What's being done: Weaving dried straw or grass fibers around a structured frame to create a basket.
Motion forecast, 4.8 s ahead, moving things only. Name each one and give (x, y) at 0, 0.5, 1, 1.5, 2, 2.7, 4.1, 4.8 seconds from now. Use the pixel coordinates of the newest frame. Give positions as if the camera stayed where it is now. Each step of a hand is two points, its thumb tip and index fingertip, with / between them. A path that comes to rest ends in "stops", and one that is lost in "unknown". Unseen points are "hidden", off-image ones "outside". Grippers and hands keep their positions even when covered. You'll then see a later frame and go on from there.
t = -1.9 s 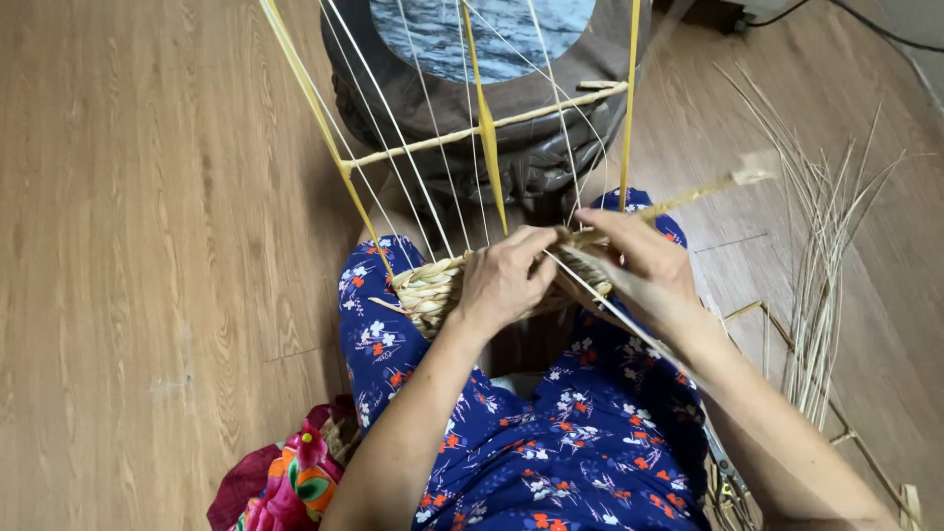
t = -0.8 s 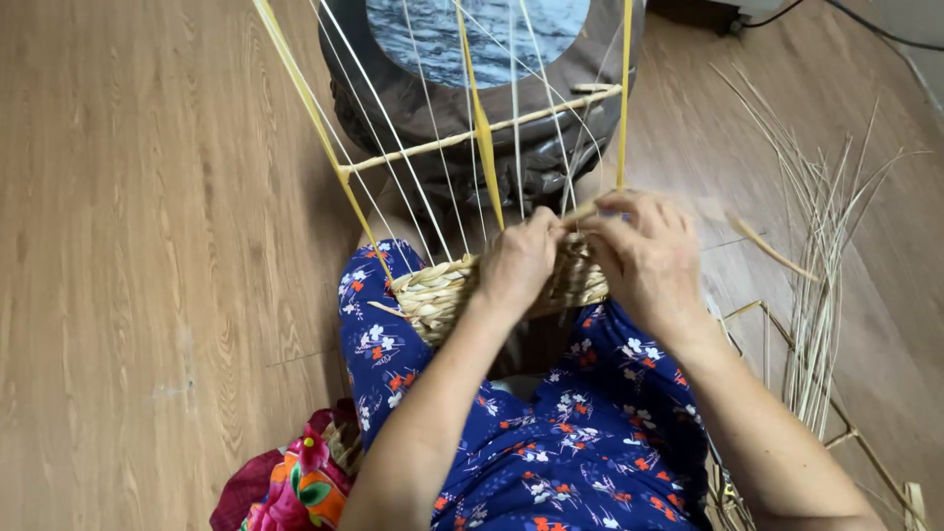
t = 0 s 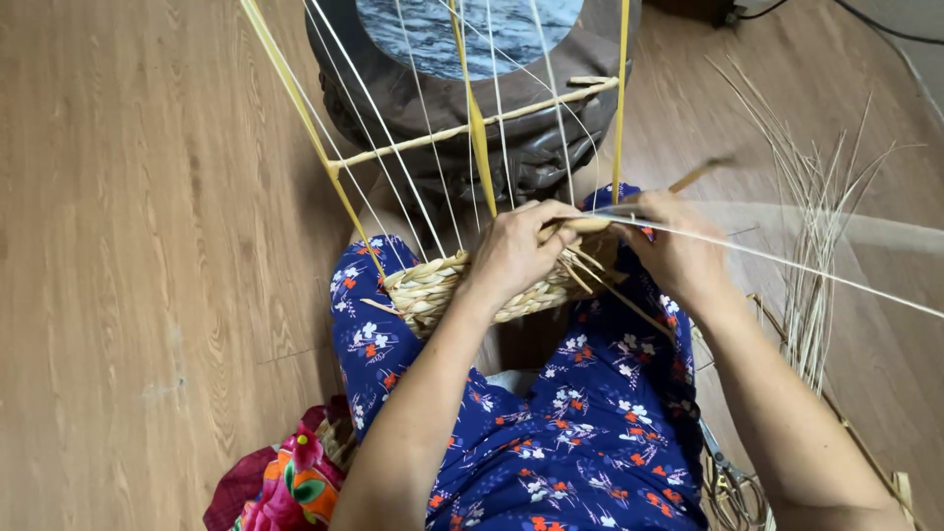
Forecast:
basket frame with woven straw panel: (460, 271) (469, 271) (476, 269) (474, 269) (478, 270) (502, 250) (495, 246) (508, 248)
short dried straw strand: (649, 204) (689, 205) (652, 188) (643, 165) (589, 252) (594, 234) (581, 218) (594, 228)
left hand: (574, 229)/(578, 214) (564, 231)/(552, 207) (565, 217)/(560, 221) (578, 218)/(572, 211) (580, 206)/(584, 208) (380, 244)/(377, 212) (417, 187)/(400, 160) (391, 245)/(396, 219)
right hand: (614, 230)/(621, 209) (581, 254)/(614, 235) (603, 223)/(604, 214) (612, 227)/(601, 216) (598, 230)/(610, 224) (614, 208)/(622, 203) (596, 193)/(611, 189) (613, 200)/(622, 199)

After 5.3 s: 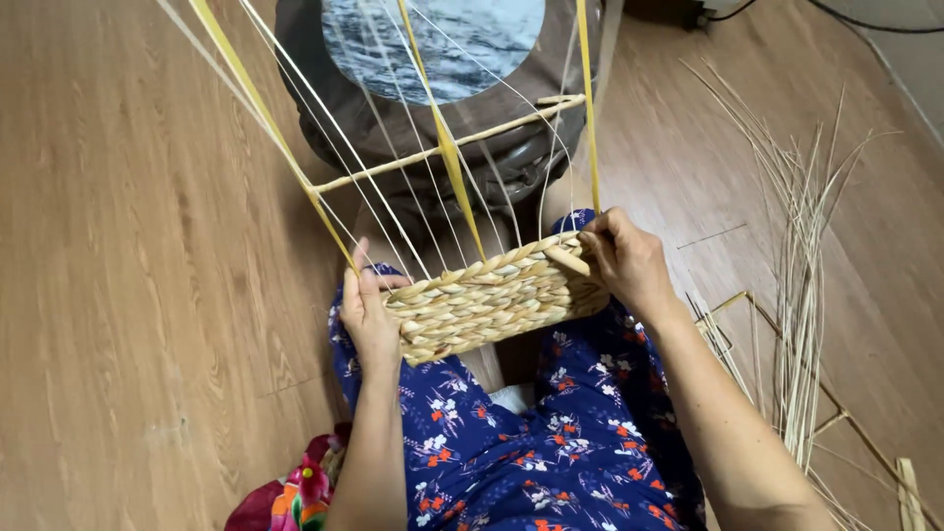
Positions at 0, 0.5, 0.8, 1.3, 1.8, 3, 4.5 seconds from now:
long flat dried straw strand: hidden hidden hidden hidden hidden (380, 404) (720, 249)
left hand: (362, 271)/(363, 241) (358, 270)/(354, 240) (362, 274)/(363, 245) (276, 359)/(276, 357) (343, 457)/(342, 454) (504, 317)/(506, 304) (558, 266)/(558, 258)
right hand: (583, 234)/(595, 231) (582, 238)/(590, 235) (585, 245)/(592, 243) (583, 243)/(591, 242) (585, 238)/(592, 239) (591, 239)/(597, 236) (574, 247)/(573, 219)

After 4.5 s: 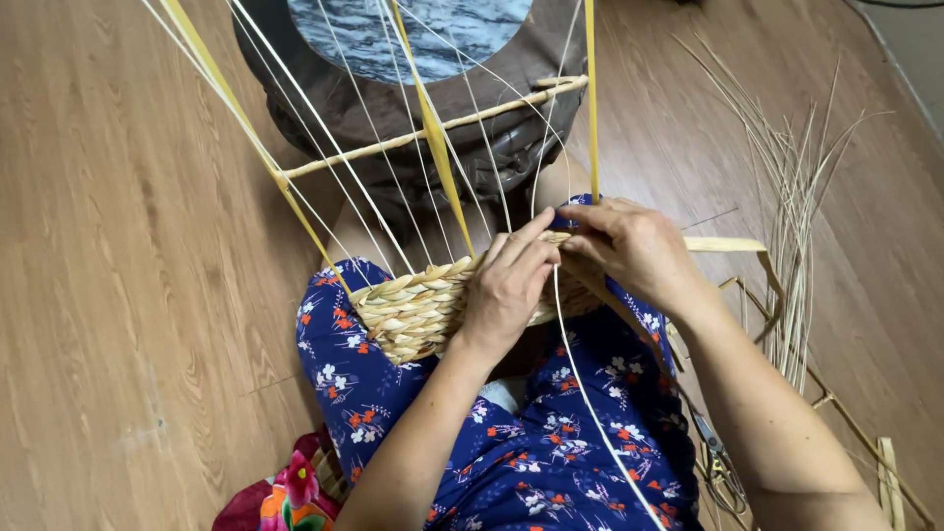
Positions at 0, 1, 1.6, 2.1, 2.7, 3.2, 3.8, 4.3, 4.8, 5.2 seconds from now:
long flat dried straw strand: (723, 245) (724, 263) (636, 300) (625, 292) (596, 254) (675, 118) (677, 163) (670, 194) (827, 227) (518, 313)
left hand: (551, 263)/(552, 255) (559, 227)/(550, 228) (568, 226)/(566, 229) (563, 229)/(531, 199) (576, 205)/(571, 200) (596, 233)/(581, 235) (589, 222)/(594, 210) (571, 213)/(560, 211) (611, 230)/(620, 185) (606, 224)/(603, 214)
right hand: (568, 242)/(566, 213) (594, 227)/(582, 212) (636, 215)/(632, 178) (628, 222)/(628, 220) (608, 277)/(608, 230) (631, 203)/(626, 191) (612, 210)/(600, 193) (673, 178)/(664, 183) (901, 204)/(833, 220) (621, 248)/(615, 230)

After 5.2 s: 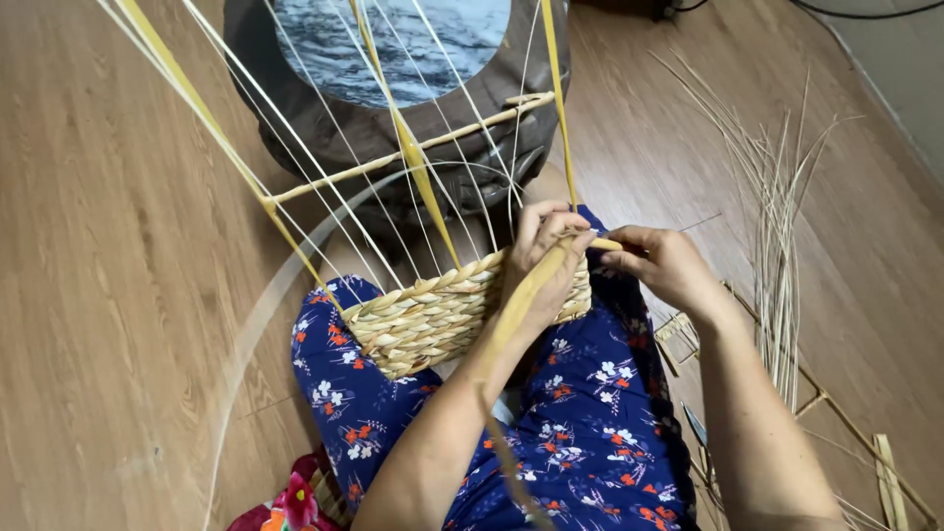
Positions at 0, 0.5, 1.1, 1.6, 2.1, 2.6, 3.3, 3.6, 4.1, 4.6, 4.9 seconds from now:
basket frame with woven straw panel: (457, 286) (454, 290) (460, 283) (461, 287) (458, 286) (445, 297) (421, 299) (417, 295) (505, 266) (418, 293) (493, 276)
long flat dried straw strand: (509, 322) (456, 285) (561, 354) (544, 346) (471, 334) (446, 288) (387, 286) (382, 302) (368, 350) (371, 332) (378, 331)
left hand: (590, 234)/(586, 225) (583, 218)/(573, 219) (571, 220)/(557, 213) (568, 225)/(544, 218) (548, 249)/(534, 230) (531, 241)/(543, 231) (482, 213)/(522, 186) (516, 242)/(460, 186) (494, 235)/(482, 236) (527, 241)/(525, 228) (510, 246)/(505, 232)
right hand: (607, 257)/(601, 239) (593, 221)/(592, 211) (587, 231)/(583, 195) (573, 234)/(588, 202) (578, 238)/(565, 205) (562, 225)/(556, 210) (556, 220)/(543, 204) (549, 224)/(542, 201) (547, 208)/(554, 200) (547, 227)/(542, 202) (531, 236)/(528, 214)

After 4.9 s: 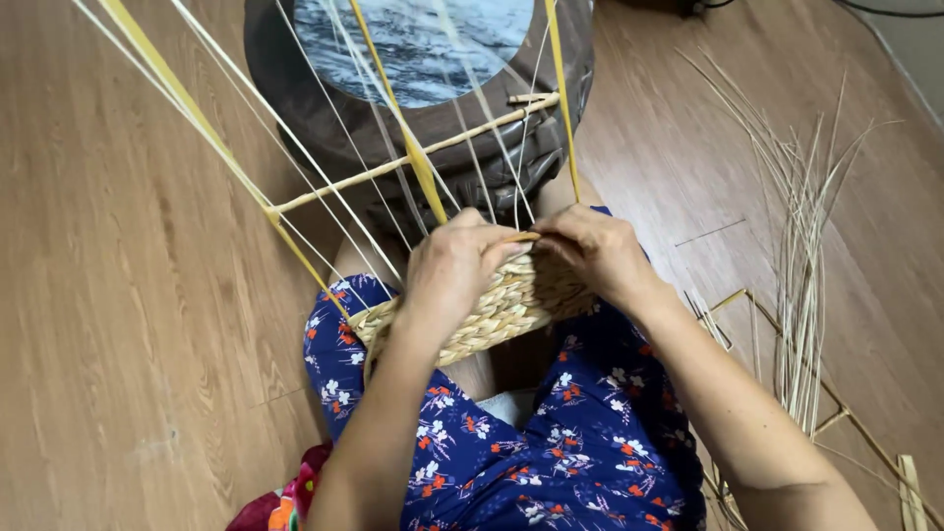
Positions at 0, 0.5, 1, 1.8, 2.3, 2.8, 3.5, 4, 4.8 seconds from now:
basket frame with woven straw panel: (501, 283) (441, 298) (436, 300) (425, 305) (466, 287) (461, 287) (463, 286) (467, 287) (445, 295)
long flat dried straw strand: (383, 336) (389, 299) (402, 313) (406, 377) (450, 339) (431, 352) (435, 351) (442, 350) (405, 329)
long pale dried straw strand: hidden hidden hidden hidden hidden hidden hidden (247, 476) (422, 362)
left hand: (519, 254)/(514, 239) (521, 226)/(519, 223) (530, 197)/(528, 197) (516, 252)/(505, 254) (283, 305)/(275, 286) (360, 452)/(362, 458) (344, 477)/(334, 470) (133, 424)/(151, 412) (543, 243)/(536, 225)
right hand: (541, 243)/(539, 220) (546, 234)/(545, 220) (552, 214)/(550, 205) (542, 223)/(552, 221) (541, 220)/(547, 216) (540, 220)/(546, 216) (540, 218)/(547, 216) (545, 219)/(551, 217) (568, 248)/(574, 242)

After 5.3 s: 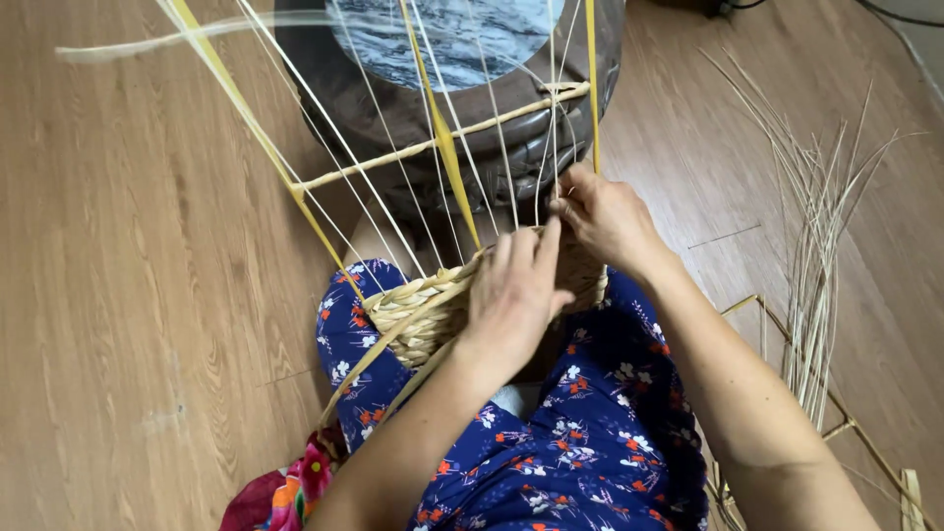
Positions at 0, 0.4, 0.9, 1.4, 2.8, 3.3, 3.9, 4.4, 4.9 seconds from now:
basket frame with woven straw panel: (460, 280) (508, 279) (518, 275) (446, 287) (506, 278) (509, 287) (501, 289) (506, 291) (512, 280)
long flat dried straw strand: (413, 316) (381, 318) (377, 351) (459, 234) (363, 273) (413, 257) (332, 348) (374, 327) (369, 340)
long pale dried straw strand: (420, 378) (353, 370) (344, 388) (387, 360) (352, 314) (487, 299) (503, 286) (500, 283) (376, 360)
left hand: (569, 289)/(551, 217) (519, 268)/(516, 237) (509, 238)/(503, 249) (542, 208)/(547, 207) (511, 246)/(504, 227) (508, 204)/(522, 219) (492, 252)/(474, 217) (498, 248)/(492, 225) (480, 278)/(490, 233)
right hand: (556, 200)/(566, 191) (548, 252)/(542, 220) (546, 239)/(545, 227) (558, 220)/(559, 208) (526, 241)/(523, 225) (533, 218)/(535, 213) (526, 246)/(512, 234) (509, 244)/(514, 225) (536, 226)/(542, 222)

